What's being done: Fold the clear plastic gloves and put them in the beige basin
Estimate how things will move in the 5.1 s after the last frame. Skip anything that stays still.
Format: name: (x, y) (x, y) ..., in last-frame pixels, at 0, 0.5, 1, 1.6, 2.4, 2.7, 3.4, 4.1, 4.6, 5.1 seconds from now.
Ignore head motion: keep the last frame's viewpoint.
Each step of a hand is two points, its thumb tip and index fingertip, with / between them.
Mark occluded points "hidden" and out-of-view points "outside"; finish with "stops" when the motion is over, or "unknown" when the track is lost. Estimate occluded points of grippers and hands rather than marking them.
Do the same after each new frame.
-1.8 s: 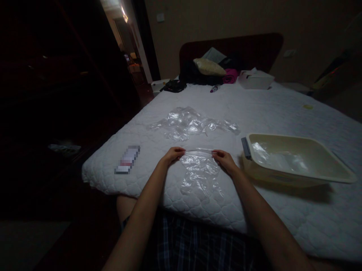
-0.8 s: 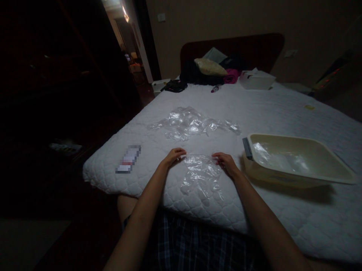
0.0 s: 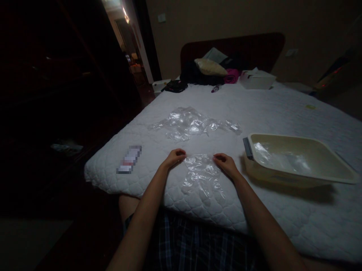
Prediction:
left hand: (187, 157)/(185, 154) (185, 152)/(184, 153) (188, 157)/(185, 154) (181, 159)/(181, 164) (185, 162)/(184, 160) (187, 162)/(185, 161) (187, 161)/(184, 161) (186, 160)/(184, 158) stops
right hand: (214, 159)/(214, 157) (215, 159)/(215, 157) (215, 159)/(215, 156) (224, 165)/(224, 170) (219, 166)/(218, 165) (219, 166)/(219, 164) (222, 169)/(220, 168) (221, 169)/(219, 167) (219, 167)/(219, 163) (218, 161)/(218, 161)

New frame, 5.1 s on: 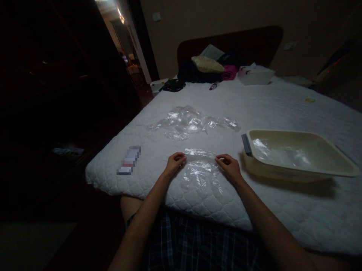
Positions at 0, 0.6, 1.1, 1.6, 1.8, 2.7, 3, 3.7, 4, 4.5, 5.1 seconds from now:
left hand: (187, 158)/(184, 156) (188, 158)/(187, 154) (185, 168)/(189, 167) (186, 173)/(190, 171) (186, 173)/(190, 171) (183, 163)/(182, 168) (186, 167)/(183, 171) (190, 169)/(188, 169) (190, 169)/(188, 168) (190, 168)/(187, 169) (191, 170)/(190, 163)
right hand: (217, 159)/(217, 158) (218, 161)/(218, 160) (221, 170)/(218, 170) (223, 167)/(218, 164) (211, 166)/(210, 164) (223, 166)/(224, 170) (220, 169)/(222, 172) stops

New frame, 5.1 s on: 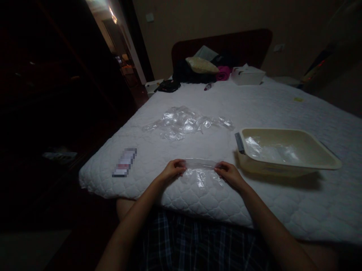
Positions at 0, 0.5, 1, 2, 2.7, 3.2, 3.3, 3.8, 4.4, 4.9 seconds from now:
clear plastic glove: (201, 171) (200, 176) (199, 176) (198, 175) (197, 169) (196, 173) (196, 173) (196, 174) (196, 170) (196, 161)
left hand: (187, 170)/(186, 163) (186, 170)/(185, 168) (176, 173)/(184, 167) (184, 185)/(187, 173) (177, 171)/(182, 170) (184, 196)/(193, 197) (183, 192)/(190, 194) (189, 175)/(193, 171) (190, 173)/(192, 173) (190, 167)/(190, 171)
right hand: (215, 169)/(216, 169) (218, 173)/(216, 172) (225, 180)/(216, 179) (213, 185)/(209, 171) (207, 180)/(202, 179) (207, 170)/(201, 168) (208, 170)/(203, 167) (205, 175)/(200, 170) (203, 174)/(201, 173) (204, 168)/(202, 165)

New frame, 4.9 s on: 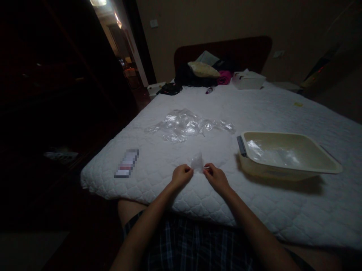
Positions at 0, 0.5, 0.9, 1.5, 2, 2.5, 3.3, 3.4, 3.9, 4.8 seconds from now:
clear plastic glove: (197, 163) (196, 163) (195, 164) (195, 165) (195, 165) (195, 166) (199, 171) (200, 171) (201, 174) (206, 171)
left hand: (192, 169)/(191, 173) (192, 169)/(191, 173) (191, 165)/(190, 174) (186, 163)/(187, 164) (189, 170)/(194, 165) (188, 169)/(193, 166) (195, 168)/(194, 169) (195, 168)/(194, 168) (198, 168)/(196, 170) (195, 164)/(197, 171)
right hand: (205, 170)/(204, 167) (201, 173)/(197, 164) (199, 173)/(197, 165) (199, 174)/(196, 166) (200, 174)/(197, 166) (202, 173)/(198, 165) (214, 165)/(209, 164) (213, 166)/(208, 163) (205, 169)/(206, 169) (212, 164)/(210, 164)

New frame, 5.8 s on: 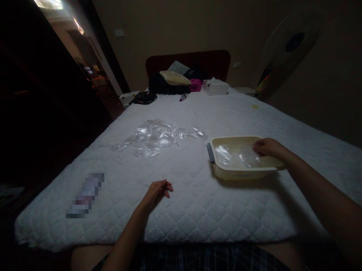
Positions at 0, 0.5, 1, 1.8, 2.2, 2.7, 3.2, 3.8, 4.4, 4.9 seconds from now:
clear plastic glove: (251, 155) (249, 158) (247, 159) (242, 161) (242, 160) (251, 159) stops
clear plastic glove: hidden hidden hidden hidden hidden (146, 151) (146, 151) (148, 154) (152, 163) (169, 179)
left hand: (167, 180)/(172, 185) (167, 180)/(172, 185) (167, 180)/(172, 185) (167, 180)/(171, 185) (167, 180)/(171, 185) (165, 180)/(169, 186) (160, 172)/(162, 177) (149, 164)/(151, 161) (151, 169)/(151, 170) (157, 170)/(156, 174)
right hand: (253, 148)/(253, 149) (251, 154)/(252, 150) (248, 153)/(248, 153) (249, 165)/(239, 159) (249, 159)/(240, 156) (192, 155)/(189, 152) (175, 172)/(174, 165) (175, 172)/(174, 165) (176, 172)/(175, 166) (178, 169)/(178, 167)

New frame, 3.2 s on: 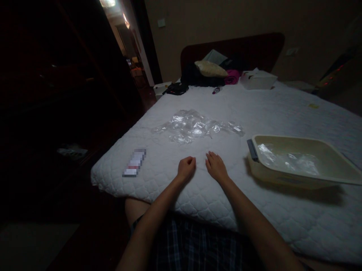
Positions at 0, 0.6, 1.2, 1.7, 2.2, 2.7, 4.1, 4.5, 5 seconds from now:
clear plastic glove: (181, 137) (183, 140) (188, 148) (203, 166) (202, 175) (213, 172) (209, 168) (217, 181) (208, 186)
left hand: (195, 158)/(196, 162) (183, 149)/(184, 147) (186, 153)/(186, 155) (193, 155)/(191, 159) (197, 155)/(197, 162) (200, 158)/(204, 162) (192, 158)/(193, 161) (192, 156)/(200, 161) (204, 165)/(203, 167)
right hand: (207, 160)/(206, 154) (207, 161)/(207, 155) (209, 161)/(207, 155) (213, 158)/(211, 156) (221, 163)/(214, 161) (217, 167)/(216, 165) (223, 164)/(223, 162) (223, 168)/(221, 169) (216, 167)/(213, 167)

